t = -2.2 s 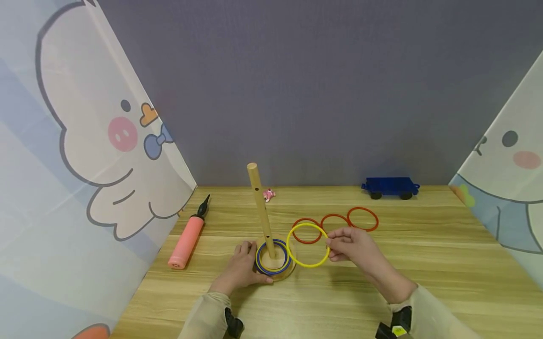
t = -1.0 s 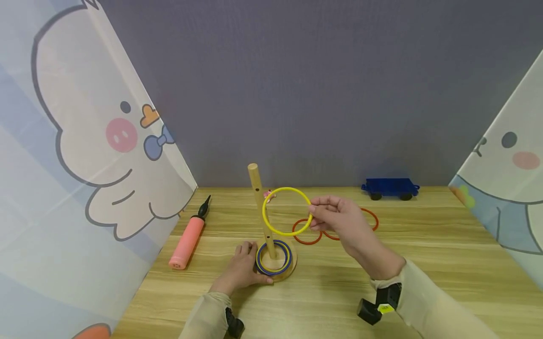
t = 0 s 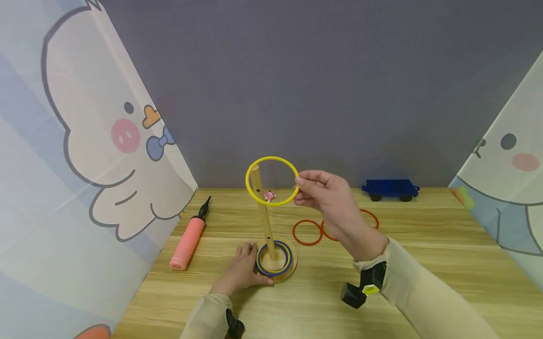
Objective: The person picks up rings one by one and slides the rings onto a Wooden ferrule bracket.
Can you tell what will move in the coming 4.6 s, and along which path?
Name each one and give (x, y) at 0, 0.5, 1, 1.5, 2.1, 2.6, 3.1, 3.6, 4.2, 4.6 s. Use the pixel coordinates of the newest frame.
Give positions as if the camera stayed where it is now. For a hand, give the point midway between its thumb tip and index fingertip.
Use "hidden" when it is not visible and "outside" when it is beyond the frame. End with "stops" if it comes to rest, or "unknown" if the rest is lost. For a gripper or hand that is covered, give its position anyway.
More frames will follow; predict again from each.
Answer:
yellow ring: (272, 181) (269, 177) (271, 197) (272, 216) (273, 238) (274, 254) stops
red ring: (308, 233) (308, 233) (308, 233) (308, 233) (308, 233) (308, 233) (308, 233) (308, 233) (310, 237) (313, 249)
right hand: (297, 179) (291, 176) (291, 195) (290, 216) (290, 239) (289, 252) (288, 254) (309, 248) (319, 254) (327, 261)

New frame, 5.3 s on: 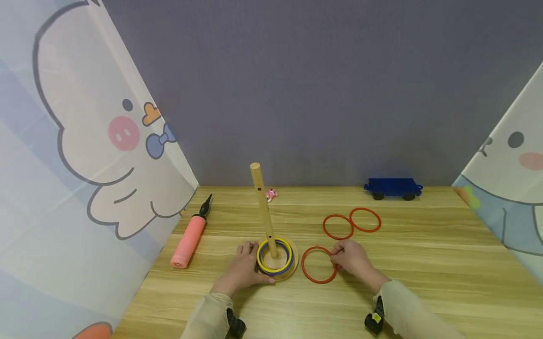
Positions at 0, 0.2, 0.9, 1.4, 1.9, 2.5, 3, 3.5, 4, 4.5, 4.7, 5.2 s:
red ring: (319, 265) (319, 264) (317, 255) (312, 250) (309, 239) (299, 229) (290, 217) (281, 202) (269, 182) (269, 178) (266, 180) (268, 201)
right hand: (335, 264) (334, 263) (334, 252) (329, 246) (328, 236) (319, 226) (312, 214) (304, 197) (295, 179) (291, 177) (289, 178) (288, 199)

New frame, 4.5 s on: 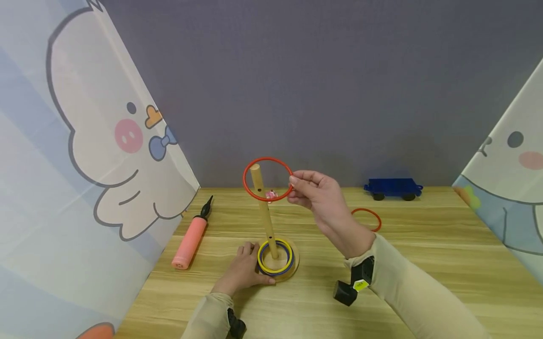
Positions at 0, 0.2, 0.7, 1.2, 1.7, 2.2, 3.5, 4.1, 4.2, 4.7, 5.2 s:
red ring: (269, 179) (266, 181) (269, 202) (274, 221) (276, 237) (277, 251) (278, 256) stops
right hand: (290, 178) (288, 179) (288, 200) (292, 219) (292, 237) (291, 249) (352, 242) (379, 234) (381, 233) (382, 236) (385, 243)

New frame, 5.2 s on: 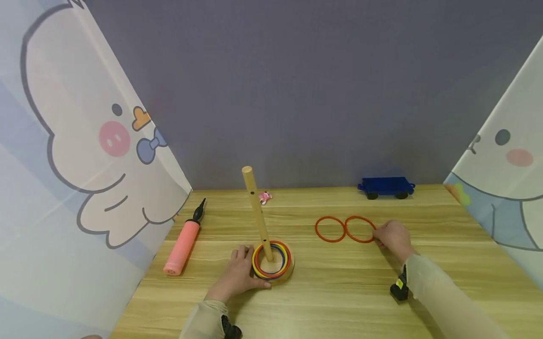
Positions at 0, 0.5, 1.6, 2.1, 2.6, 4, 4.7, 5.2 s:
red ring: (360, 229) (354, 251) (316, 269) (300, 260) (287, 240) (263, 180) (268, 203) (272, 234)
right hand: (380, 243) (373, 256) (332, 267) (317, 258) (306, 237) (286, 178) (287, 202) (290, 234)

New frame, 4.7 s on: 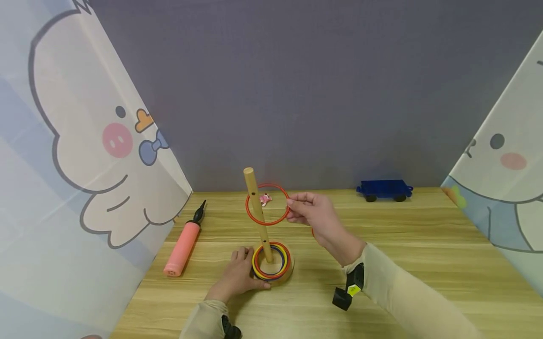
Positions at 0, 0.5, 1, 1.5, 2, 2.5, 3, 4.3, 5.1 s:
red ring: (268, 203) (272, 235) (275, 255) stops
red ring: (327, 231) (327, 231) (327, 231) (327, 231) (327, 231) (327, 231) (327, 244) (319, 263) (303, 242)
right hand: (287, 203) (289, 234) (289, 252) (299, 254) (334, 244) (341, 245) (345, 252) (333, 261) (319, 238)

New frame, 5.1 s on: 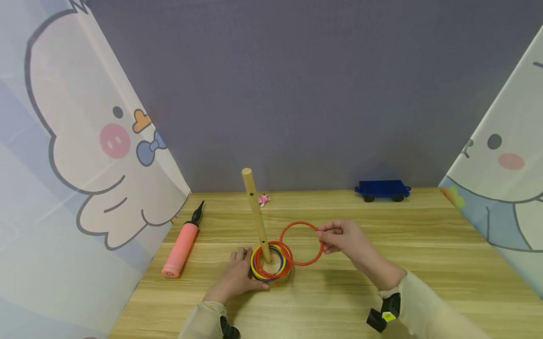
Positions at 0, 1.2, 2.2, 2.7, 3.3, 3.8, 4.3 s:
red ring: (301, 243) (281, 223) (267, 197) (257, 186) (262, 204) (270, 227) (273, 250)
right hand: (318, 238) (300, 214) (290, 188) (279, 179) (280, 198) (285, 223) (285, 247)

